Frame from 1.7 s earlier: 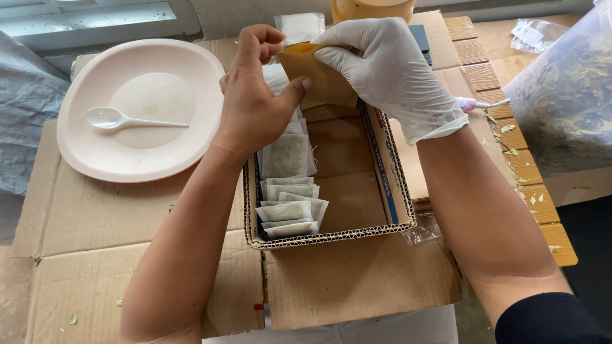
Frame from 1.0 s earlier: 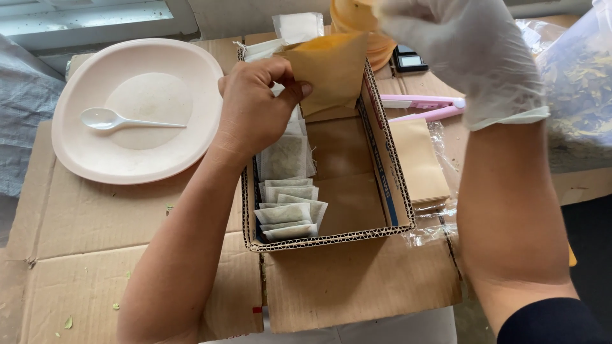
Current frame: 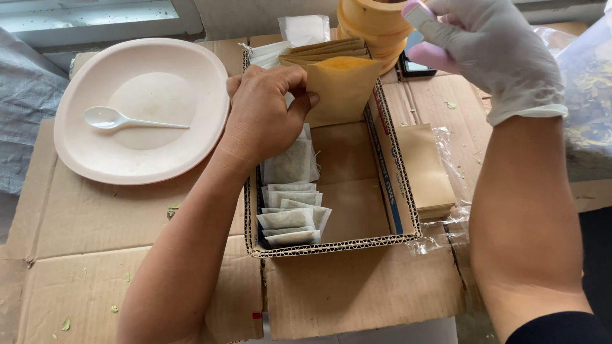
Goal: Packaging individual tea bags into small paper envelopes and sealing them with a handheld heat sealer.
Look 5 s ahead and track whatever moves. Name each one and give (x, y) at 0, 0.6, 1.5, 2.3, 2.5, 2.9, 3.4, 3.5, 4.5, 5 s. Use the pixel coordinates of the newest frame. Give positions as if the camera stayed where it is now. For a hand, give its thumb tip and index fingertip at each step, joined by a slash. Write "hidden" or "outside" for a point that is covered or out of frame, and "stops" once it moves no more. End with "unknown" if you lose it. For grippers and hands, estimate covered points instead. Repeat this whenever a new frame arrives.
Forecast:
brown paper envelope: (340, 91) (342, 90) (335, 107) (334, 107) (333, 104) stops
pink handheld heat sealer: (442, 48) (410, 57) (353, 84) (356, 80) (356, 79) (354, 79) (356, 80) (355, 79) (356, 73) (354, 79)
left hand: (311, 98)/(301, 106) (310, 92)/(301, 103) (330, 105)/(316, 93) (326, 95)/(310, 100) (327, 93)/(313, 98) (326, 98)/(317, 98) (324, 106)/(313, 102) (324, 105)/(309, 104) (322, 98)/(296, 110) (323, 99)/(299, 113)
right hand: (407, 16)/(447, 44) (377, 86)/(383, 40) (346, 120)/(326, 79) (352, 108)/(333, 62) (354, 108)/(344, 58) (349, 108)/(339, 69) (352, 98)/(342, 82) (353, 96)/(343, 83) (355, 96)/(336, 71) (350, 102)/(337, 75)

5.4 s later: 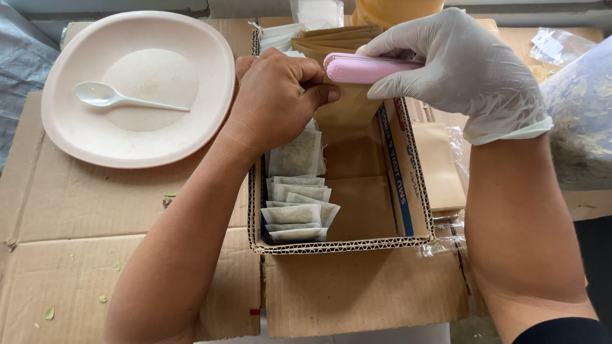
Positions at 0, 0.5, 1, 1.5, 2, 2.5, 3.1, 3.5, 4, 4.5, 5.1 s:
pink handheld heat sealer: (378, 70) (380, 71) (375, 77) (364, 75) stops
left hand: (337, 91)/(317, 106) (339, 93)/(313, 107) (345, 88)/(347, 66) (339, 83)/(344, 70) (330, 99)/(325, 62) (328, 96)/(331, 72) stops
right hand: (371, 95)/(361, 63) (370, 94)/(361, 66) (367, 96)/(359, 77) (373, 73)/(376, 94) (367, 70)/(374, 88) stops

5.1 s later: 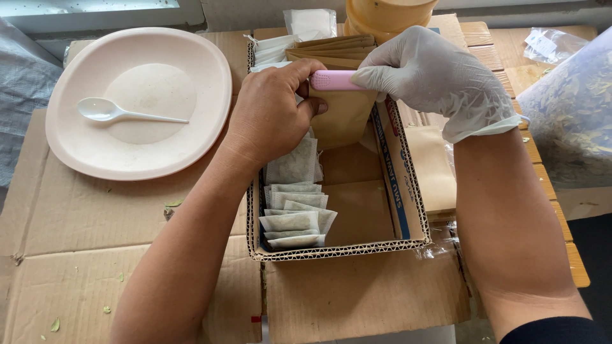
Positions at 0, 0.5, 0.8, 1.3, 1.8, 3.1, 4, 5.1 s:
pink handheld heat sealer: (351, 81) (351, 80) (350, 80) (350, 81) (348, 82) (349, 82) (351, 77) (462, 79)
left hand: (321, 104)/(325, 80) (320, 104)/(325, 81) (321, 104)/(325, 80) (322, 105)/(324, 82) (327, 85)/(322, 87) (328, 87)/(290, 69) (321, 102)/(295, 62) (322, 103)/(304, 70)
right hand: (359, 75)/(366, 94) (360, 75)/(366, 94) (359, 75)/(365, 94) (359, 76)/(366, 95) (354, 77)/(363, 96) (354, 78)/(366, 96) (360, 73)/(365, 88) (443, 74)/(465, 91)

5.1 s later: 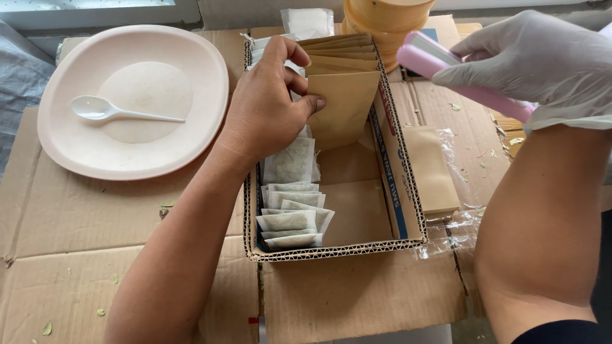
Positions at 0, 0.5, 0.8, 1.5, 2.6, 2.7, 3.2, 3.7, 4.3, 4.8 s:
brown paper envelope: (341, 109) (340, 109) (340, 109) (342, 108) (332, 77) (330, 65) (360, 49) (348, 74) (338, 79) (337, 84)
pink handheld heat sealer: (459, 78) (441, 82) (429, 81) (436, 108) (463, 120) stops
stack of brown paper envelopes: (337, 54) (337, 54) (337, 54) (337, 54) (337, 54) (337, 54) (337, 54) (337, 54) (337, 54) (325, 64)
left hand: (319, 103)/(301, 69) (319, 103)/(301, 70) (319, 104)/(301, 71) (319, 103)/(302, 72) (308, 71)/(275, 43) (305, 65)/(269, 39) (306, 70)/(270, 36) (299, 72)/(284, 42) (298, 89)/(310, 51) (312, 112)/(320, 49)
right hand: (439, 74)/(461, 91) (435, 92)/(457, 92) (417, 97)/(453, 95) (410, 118)/(403, 93) (376, 86)/(359, 69) (369, 86)/(356, 71) (409, 26)/(398, 19) (372, 43)/(344, 35) (335, 59)/(333, 53) (348, 70)/(337, 66)

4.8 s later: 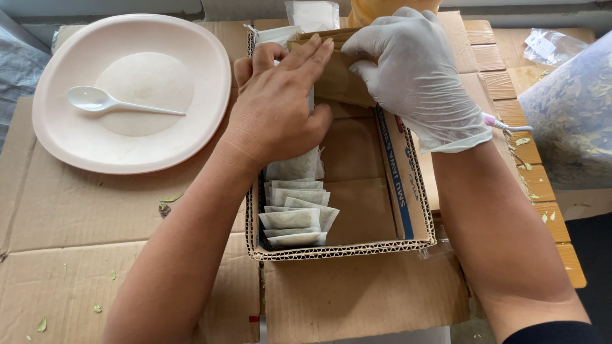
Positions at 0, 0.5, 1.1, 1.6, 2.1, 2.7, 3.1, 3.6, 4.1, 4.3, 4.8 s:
left hand: (320, 107)/(330, 42) (313, 110)/(324, 48) (307, 114)/(324, 49) (305, 119)/(325, 53) (304, 115)/(324, 46) (305, 96)/(308, 33) (307, 100)/(310, 72) (309, 97)/(311, 67) (294, 79)/(304, 45) (296, 102)/(303, 81) (293, 88)/(289, 23)
right hand: (358, 64)/(347, 60) (352, 69)/(370, 43) (371, 73)/(384, 42) (367, 70)/(393, 67) (367, 68)/(398, 70) (359, 79)/(388, 53) (353, 83)/(354, 41) (347, 81)/(357, 36) (345, 85)/(338, 57) (349, 95)/(334, 72) (340, 116)/(326, 115)

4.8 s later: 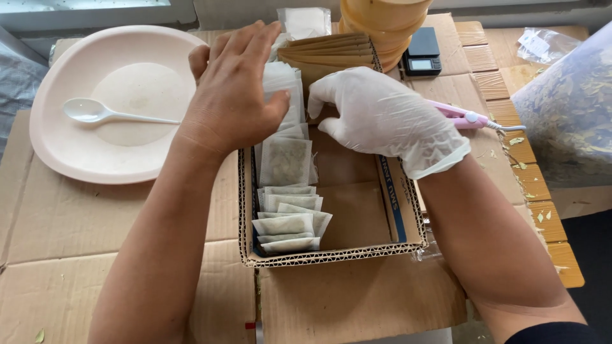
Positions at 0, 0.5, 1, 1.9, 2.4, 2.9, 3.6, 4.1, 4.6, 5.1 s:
stack of brown paper envelopes: (330, 57) (317, 48) (310, 60) (318, 71) (316, 73) (312, 80) (309, 71) (318, 66) (317, 66) (308, 64)
bunch of white tea bags: (287, 103) (283, 84) (286, 89) (282, 91) (287, 93) (282, 93) (286, 112) (284, 96) (284, 97) (280, 101)
left hand: (281, 94)/(275, 29) (273, 73)/(280, 33) (282, 75)/(277, 40) (259, 89)/(270, 80) (290, 92)/(287, 47) (259, 84)/(270, 75) (269, 110)/(285, 98) (281, 95)/(282, 67) (274, 97)/(287, 71) (273, 96)/(292, 70)
right hand: (328, 121)/(315, 120) (323, 80)/(314, 42) (323, 79)/(316, 52) (343, 71)/(324, 57) (306, 79)/(307, 63) (321, 71)/(315, 69) (315, 64)/(314, 56) (355, 73)/(334, 44) (343, 80)/(320, 44) (346, 50)/(337, 45)

